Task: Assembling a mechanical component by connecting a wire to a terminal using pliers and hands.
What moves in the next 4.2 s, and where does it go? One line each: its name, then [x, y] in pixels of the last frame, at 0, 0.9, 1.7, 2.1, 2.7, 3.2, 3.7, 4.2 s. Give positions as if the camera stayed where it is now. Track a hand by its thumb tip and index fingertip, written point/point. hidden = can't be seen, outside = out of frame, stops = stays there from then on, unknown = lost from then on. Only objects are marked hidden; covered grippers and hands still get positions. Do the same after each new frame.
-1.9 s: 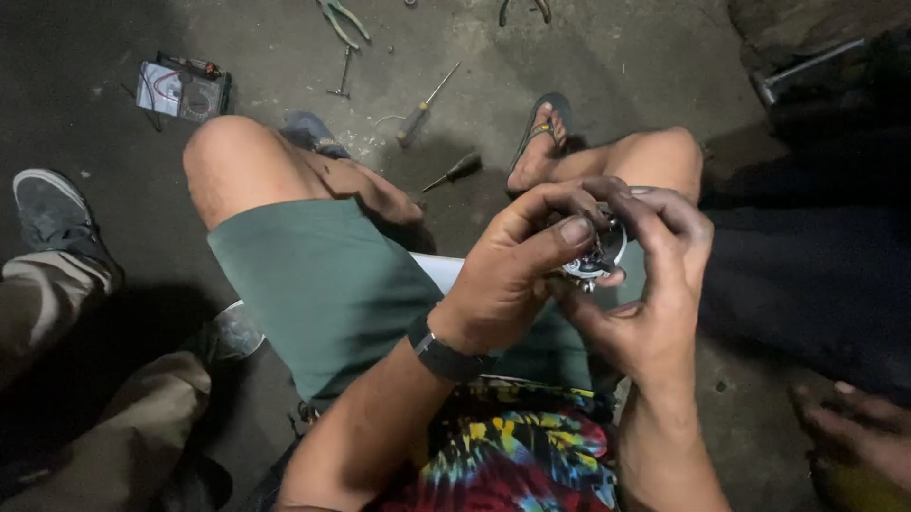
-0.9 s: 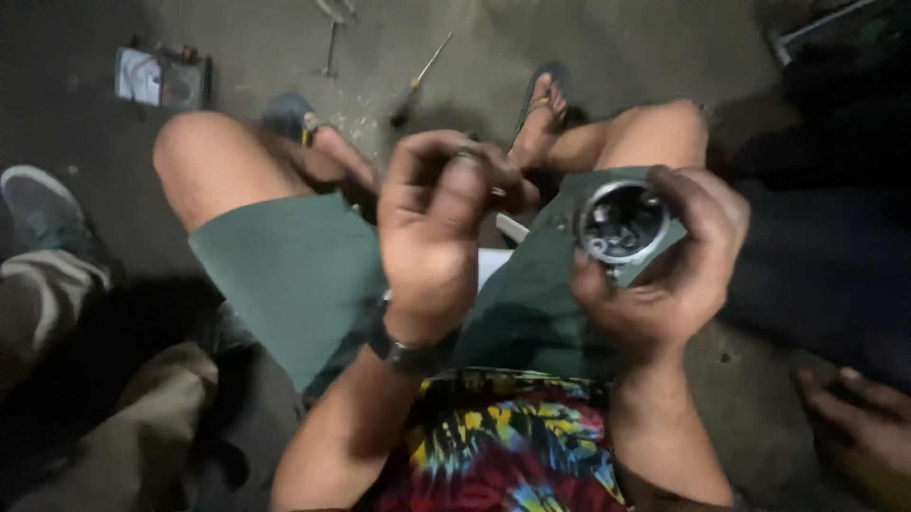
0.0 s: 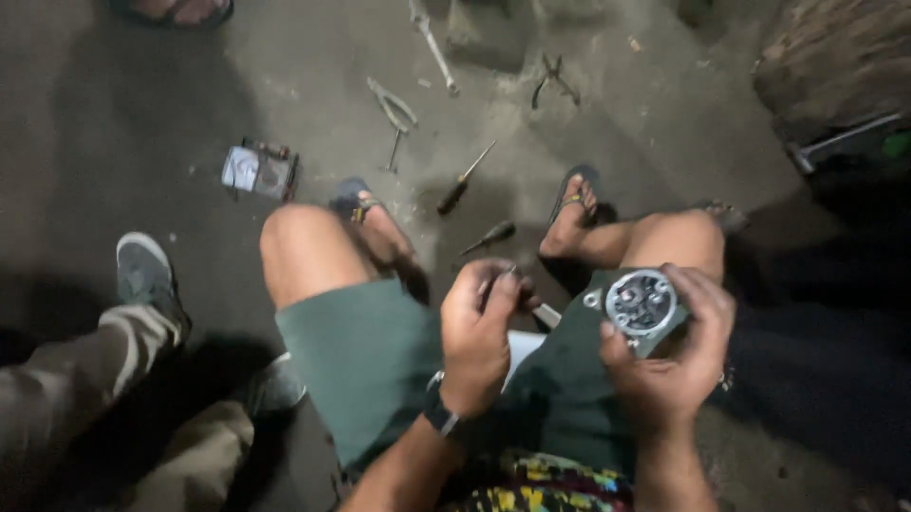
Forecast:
round metal motor end cap: [641, 303] [498, 34] [494, 32] [506, 40] [484, 21] [484, 21] hidden hidden
green-handled combination pliers: [390, 104] [390, 104] [390, 104] [390, 104] [387, 105] [512, 35] [639, 203] [638, 237]
short wire with forked terminal and carbon brush: [514, 272] [367, 73] [375, 159] [378, 194] [391, 181] [468, 106] [600, 266] [601, 297]
left hand: [509, 278]/[514, 275] [365, 72]/[371, 82] [362, 168]/[368, 181] [379, 193]/[380, 189] [410, 173]/[407, 178] [456, 101]/[464, 113] [588, 267]/[576, 277] [587, 307]/[583, 304]
right hand: [615, 319]/[674, 276] [491, 61]/[516, 46] [481, 55]/[527, 48] [493, 60]/[540, 52] [393, 127]/[403, 116] [506, 100]/[505, 105] [608, 271]/[613, 266] [612, 300]/[614, 306]

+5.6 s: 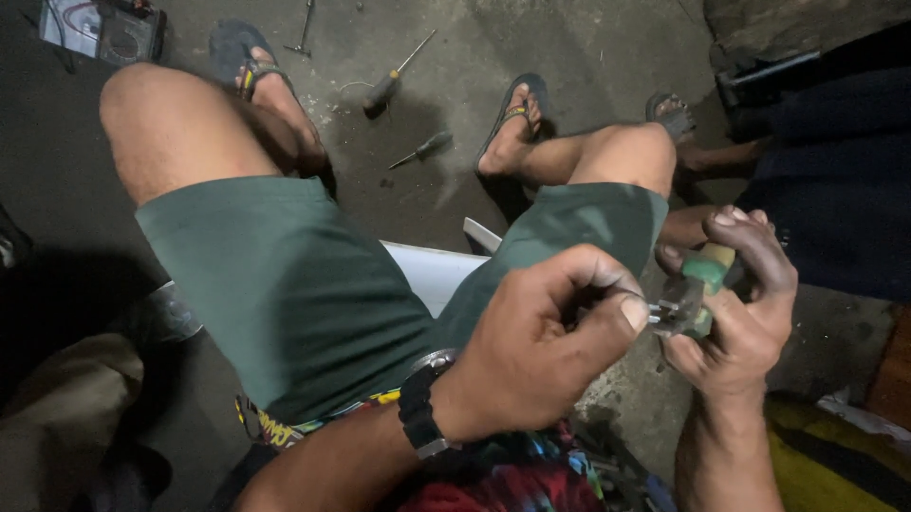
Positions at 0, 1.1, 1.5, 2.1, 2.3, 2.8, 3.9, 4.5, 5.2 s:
green-handled combination pliers: [700, 282] [689, 290] [685, 282] [760, 228] [749, 209] [788, 200] [814, 185] [616, 157] [418, 113]
short wire with forked terminal and carbon brush: [653, 313] [659, 328] [659, 323] [642, 243] [644, 249] [647, 263] [679, 242] [552, 130] outside
left hand: [639, 306]/[631, 314] [641, 316]/[634, 326] [637, 310]/[632, 321] [631, 246]/[620, 248] [631, 262]/[622, 259] [601, 222]/[610, 228] [650, 267]/[618, 189] [523, 170]/[426, 71] outside
right hand: [660, 318]/[671, 258] [649, 318]/[660, 278] [653, 309]/[659, 277] [668, 270]/[656, 253] [658, 253]/[647, 252] [691, 254]/[677, 258] [705, 245]/[706, 241] [562, 183]/[568, 167] [404, 116]/[418, 122]

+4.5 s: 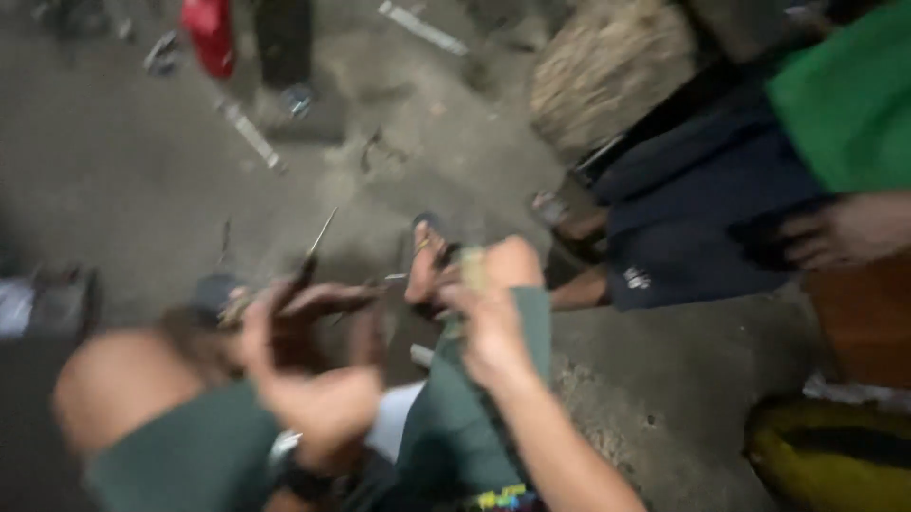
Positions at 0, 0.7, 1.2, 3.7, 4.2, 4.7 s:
green-handled combination pliers: [471, 267] [339, 274] [337, 263] [396, 262] stops
short wire with forked terminal and carbon brush: [387, 280] [158, 158] [202, 155] hidden hidden hidden
left hand: [382, 310]/[284, 278] [153, 177]/[64, 167] [200, 176]/[125, 157] unknown
right hand: [443, 299]/[442, 286] [326, 280]/[341, 280] [331, 266]/[340, 262] unknown

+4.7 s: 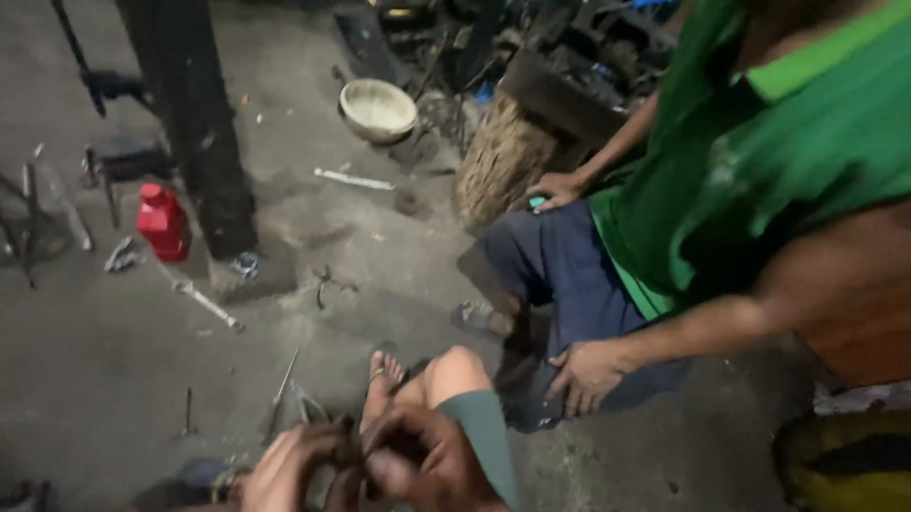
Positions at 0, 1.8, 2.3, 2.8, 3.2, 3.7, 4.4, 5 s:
short wire with forked terminal and carbon brush: hidden [473, 417] [473, 426] [478, 416] [450, 407] [426, 405] [388, 432] [388, 445]
left hand: [350, 465]/[350, 458] [452, 426]/[456, 439] [460, 428]/[467, 435] [449, 410]/[453, 419] [430, 408]/[435, 412] [419, 414]/[421, 418] [381, 435]/[379, 427] [375, 447]/[376, 459]
right hand: [364, 459]/[371, 458] [588, 366]/[602, 344] [676, 368]/[676, 321] [665, 373]/[669, 337] [557, 374]/[549, 369] [434, 400]/[434, 396] [400, 433]/[389, 431] [398, 445]/[395, 438]

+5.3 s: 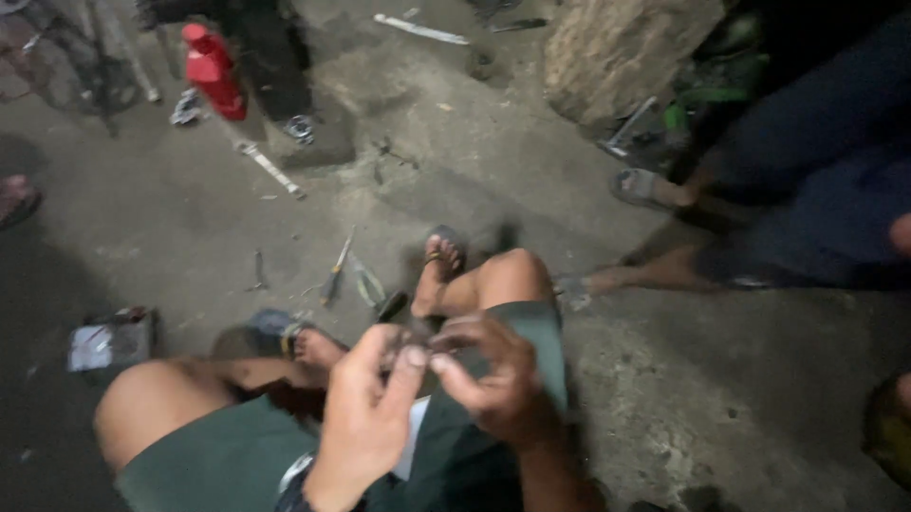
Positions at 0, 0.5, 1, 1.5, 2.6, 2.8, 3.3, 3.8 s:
short wire with forked terminal and carbon brush: [428, 348] [427, 345] [482, 285] [467, 293] [489, 301] [486, 302] [485, 298] [492, 310]
left hand: [416, 348]/[418, 352] [416, 343]/[413, 363] [438, 282]/[454, 306] [452, 302]/[451, 265] [474, 319]/[467, 295] [472, 323]/[468, 293] [478, 325]/[473, 290] [468, 306]/[472, 303]
right hand: [437, 355]/[436, 350] [437, 354]/[437, 340] [491, 287]/[500, 280] [480, 294]/[490, 287] [503, 296]/[510, 294] [503, 293]/[509, 291] [502, 299]/[513, 295] [494, 304]/[507, 308]

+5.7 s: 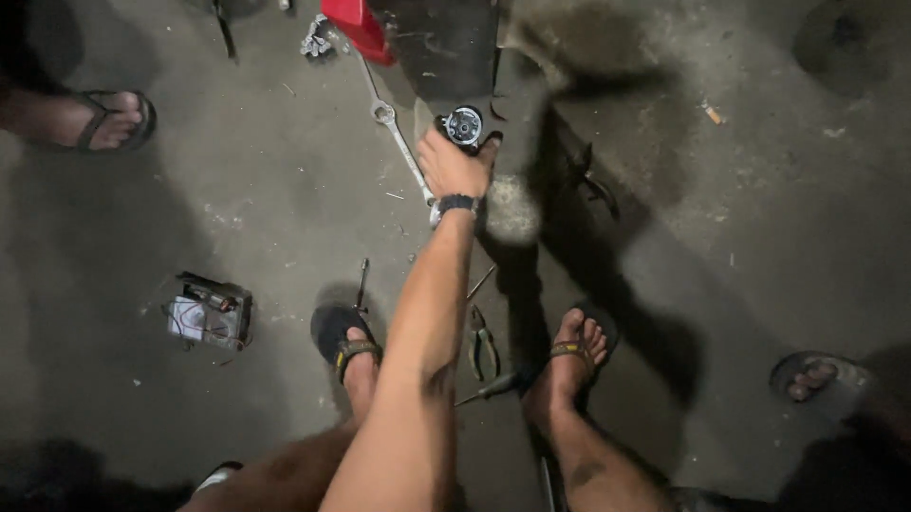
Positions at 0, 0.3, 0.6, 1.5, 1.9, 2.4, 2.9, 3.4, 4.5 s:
round metal motor end cap: [463, 127] [459, 128] [464, 208] hidden hidden hidden hidden hidden hidden
left hand: [495, 144]/[436, 127] [481, 141]/[443, 134] [513, 206]/[446, 174] outside outside outside unknown

